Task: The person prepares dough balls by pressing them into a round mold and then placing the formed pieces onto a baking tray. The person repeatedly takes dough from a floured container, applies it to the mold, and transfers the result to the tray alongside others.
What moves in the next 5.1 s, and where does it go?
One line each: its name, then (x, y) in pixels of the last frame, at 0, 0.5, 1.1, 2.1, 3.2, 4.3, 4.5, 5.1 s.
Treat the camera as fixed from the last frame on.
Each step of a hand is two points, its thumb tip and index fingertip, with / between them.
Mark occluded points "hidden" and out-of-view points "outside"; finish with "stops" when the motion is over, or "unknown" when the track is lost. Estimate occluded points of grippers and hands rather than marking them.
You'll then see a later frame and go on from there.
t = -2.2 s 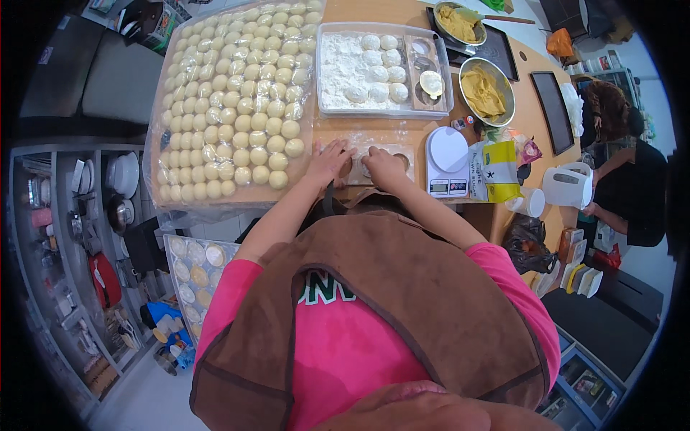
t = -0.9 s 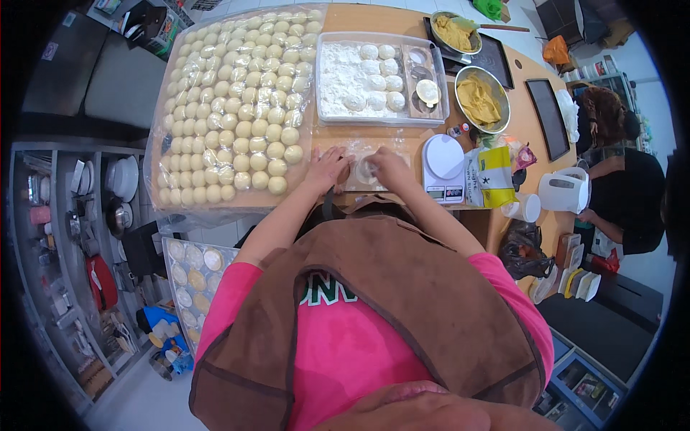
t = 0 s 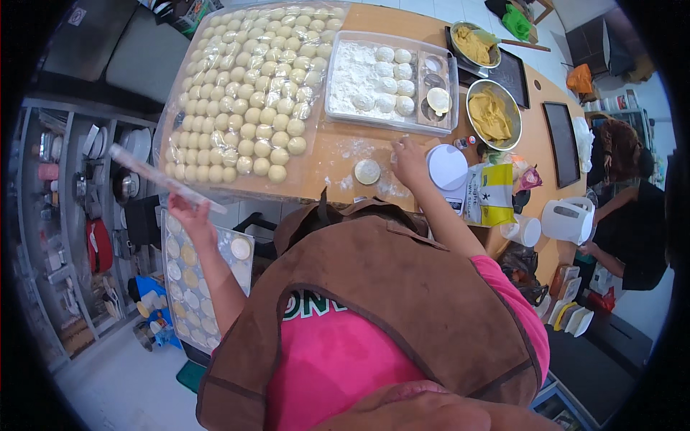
clear three-hole acrylic mold: (167, 180) (140, 269) (192, 377) (214, 386) (256, 187) (356, 179) (357, 182) (368, 169)
floured dough piece: (368, 171) (364, 177) (229, 217) (199, 227) (188, 230) stops
floured dough piece: (363, 102) (363, 102) (363, 102) (363, 102) (363, 102) (363, 102) (364, 107) (369, 167)
left hand: (214, 198)/(180, 185) (180, 262)/(154, 265) (213, 357)/(201, 371) (229, 371)/(223, 384) (259, 230)/(233, 202) (321, 192)/(335, 164) (324, 189)/(338, 164) (337, 186)/(351, 150)
right hand: (397, 156)/(395, 145) (367, 171)/(363, 163) (228, 210)/(224, 207) (200, 226)/(193, 219) (354, 70)/(356, 58) (370, 110)/(362, 97) (368, 109)/(357, 98) (369, 165)/(365, 154)

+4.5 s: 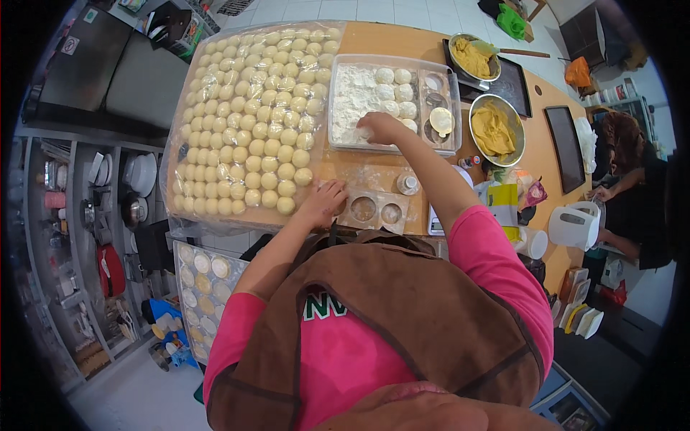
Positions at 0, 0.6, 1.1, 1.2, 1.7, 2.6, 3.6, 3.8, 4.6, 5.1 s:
clear three-hole acrylic mold: (364, 209) (374, 195) stops
small round clear dough press: (408, 184) (408, 184) (411, 167) (409, 166) (369, 194) (370, 197) (370, 197) (370, 196) (383, 191) (370, 196)
floured dough piece: (365, 133) (375, 193) stops
left hand: (332, 216)/(345, 191) (345, 212)/(356, 176) stops
right hand: (370, 134)/(358, 122) (375, 191)/(370, 179) (416, 169)/(414, 156) (418, 168)/(416, 155) (379, 195)/(375, 188) (379, 196)/(374, 187) (379, 196)/(374, 191) (379, 197)/(374, 192) (390, 192)/(386, 180) (379, 197)/(374, 191)

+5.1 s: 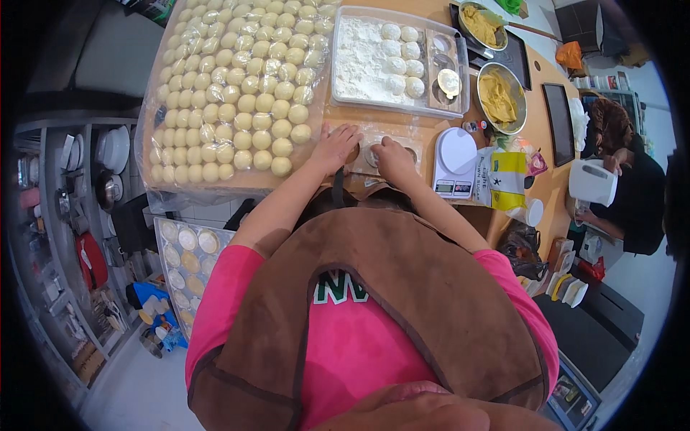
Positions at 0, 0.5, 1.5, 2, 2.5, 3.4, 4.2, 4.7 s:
small round clear dough press: (374, 155) (374, 154) (374, 156) (379, 153) (384, 145) (374, 156) stops
right hand: (381, 157)/(375, 150) (386, 152)/(379, 144) (381, 156)/(376, 151) (388, 157)/(382, 148) (392, 148)/(385, 137) (381, 155)/(374, 152) (383, 155)/(376, 150) (388, 156)/(380, 148)

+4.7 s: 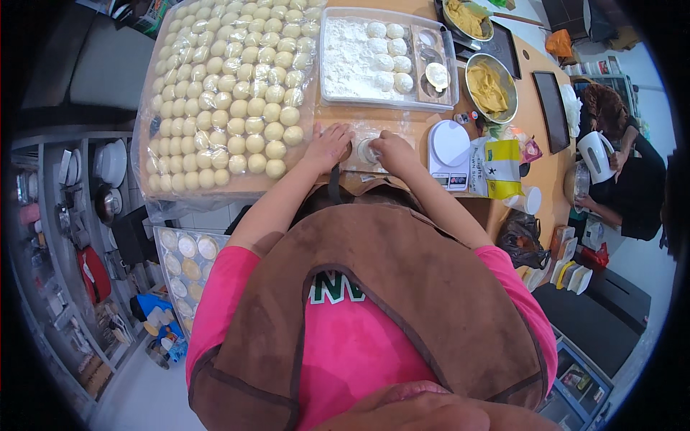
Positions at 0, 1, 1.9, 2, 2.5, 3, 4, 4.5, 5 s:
clear three-hole acrylic mold: (371, 152) (371, 152) (371, 152) (371, 152) (371, 152) (371, 152) (303, 131) (246, 175) (241, 179)
small round clear dough press: (371, 151) (370, 150) (369, 149) (379, 137) (369, 153) (379, 138) (405, 145) stops
left hand: (339, 155)/(351, 130) (337, 163)/(352, 130) (337, 166)/(352, 129) (337, 166)/(352, 129) (337, 165)/(351, 130) (336, 165)/(352, 130) (296, 182)/(271, 145) (272, 215)/(227, 198) (267, 218)/(222, 203)
right hand: (382, 152)/(374, 145) (379, 151)/(371, 144) (378, 148)/(371, 142) (387, 139)/(379, 129) (377, 152)/(370, 148) (387, 144)/(380, 130) (403, 146)/(404, 133) (363, 174)/(355, 142) (374, 157)/(366, 147)

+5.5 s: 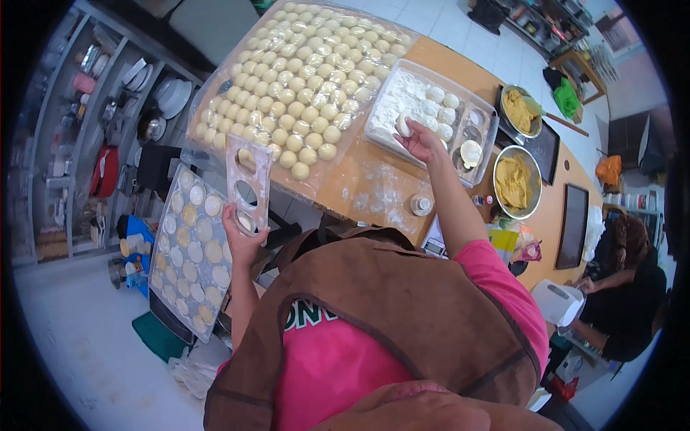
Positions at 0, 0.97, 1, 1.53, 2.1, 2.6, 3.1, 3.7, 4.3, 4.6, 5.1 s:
clear three-hole acrylic mold: (248, 186) (227, 227) (226, 228) (220, 247) (199, 255) (187, 296) (201, 313) (194, 309) (195, 311) (194, 310) (189, 302)
floured dough piece: (403, 126) (390, 122) (388, 123) (398, 126) (410, 92) (207, 168) (199, 177) (192, 178) (193, 178) (193, 178) (185, 181)
left hand: (266, 228)/(232, 204) (257, 261)/(219, 245) (256, 262)/(219, 246) (253, 274)/(217, 263) (233, 280)/(199, 275) (220, 304)/(196, 312) (231, 318)/(210, 326) (223, 313)/(202, 320) (223, 315)/(202, 323) (222, 314)/(201, 321) (219, 309)/(197, 314)
right hand: (404, 117)/(400, 114) (386, 120)/(387, 117) (386, 117)/(386, 114) (398, 132)/(393, 116) (409, 89)/(405, 86) (200, 165)/(200, 161) (194, 178)/(193, 172) (199, 202)/(190, 179) unknown

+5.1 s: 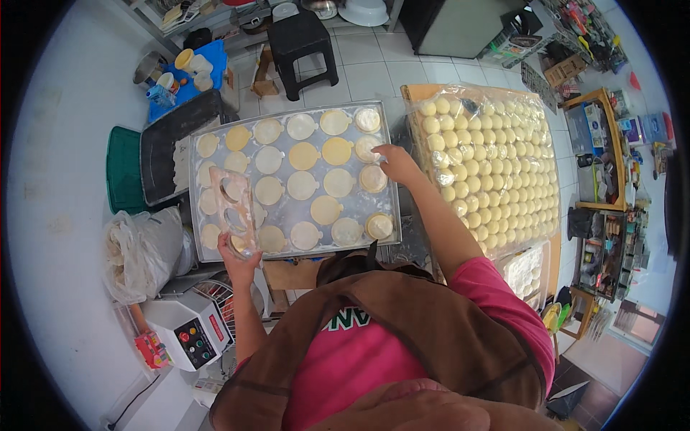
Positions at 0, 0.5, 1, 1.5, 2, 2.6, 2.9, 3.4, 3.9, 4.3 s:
clear three-hole acrylic mold: (234, 213) (304, 187) (461, 280) (459, 294) (464, 294) stops
small round clear dough press: (474, 324) (474, 324) (474, 324) (474, 324) (474, 324) (480, 316) (472, 323) (476, 322) (477, 298) (470, 293)
floured dough piece: hidden hidden (504, 289) (508, 288) (517, 296) (469, 294) (469, 294) (469, 294) (469, 294) hidden
left hand: (259, 250)/(226, 229) (294, 229)/(276, 195) (421, 271)/(452, 254) (429, 278)/(457, 271) (443, 273)/(468, 274) (447, 273)/(473, 272) (449, 275)/(474, 274) (451, 273)/(475, 274) (459, 272)/(475, 275) (457, 270)/(475, 272)
right hand: (383, 161)/(373, 149) (432, 206)/(436, 176) (513, 288)/(517, 281) (502, 292)/(505, 283) (509, 294)/(516, 286) (473, 313)/(479, 308) (469, 328)/(472, 324) (471, 326)/(478, 320) (471, 303)/(475, 297) (466, 297)/(467, 291)

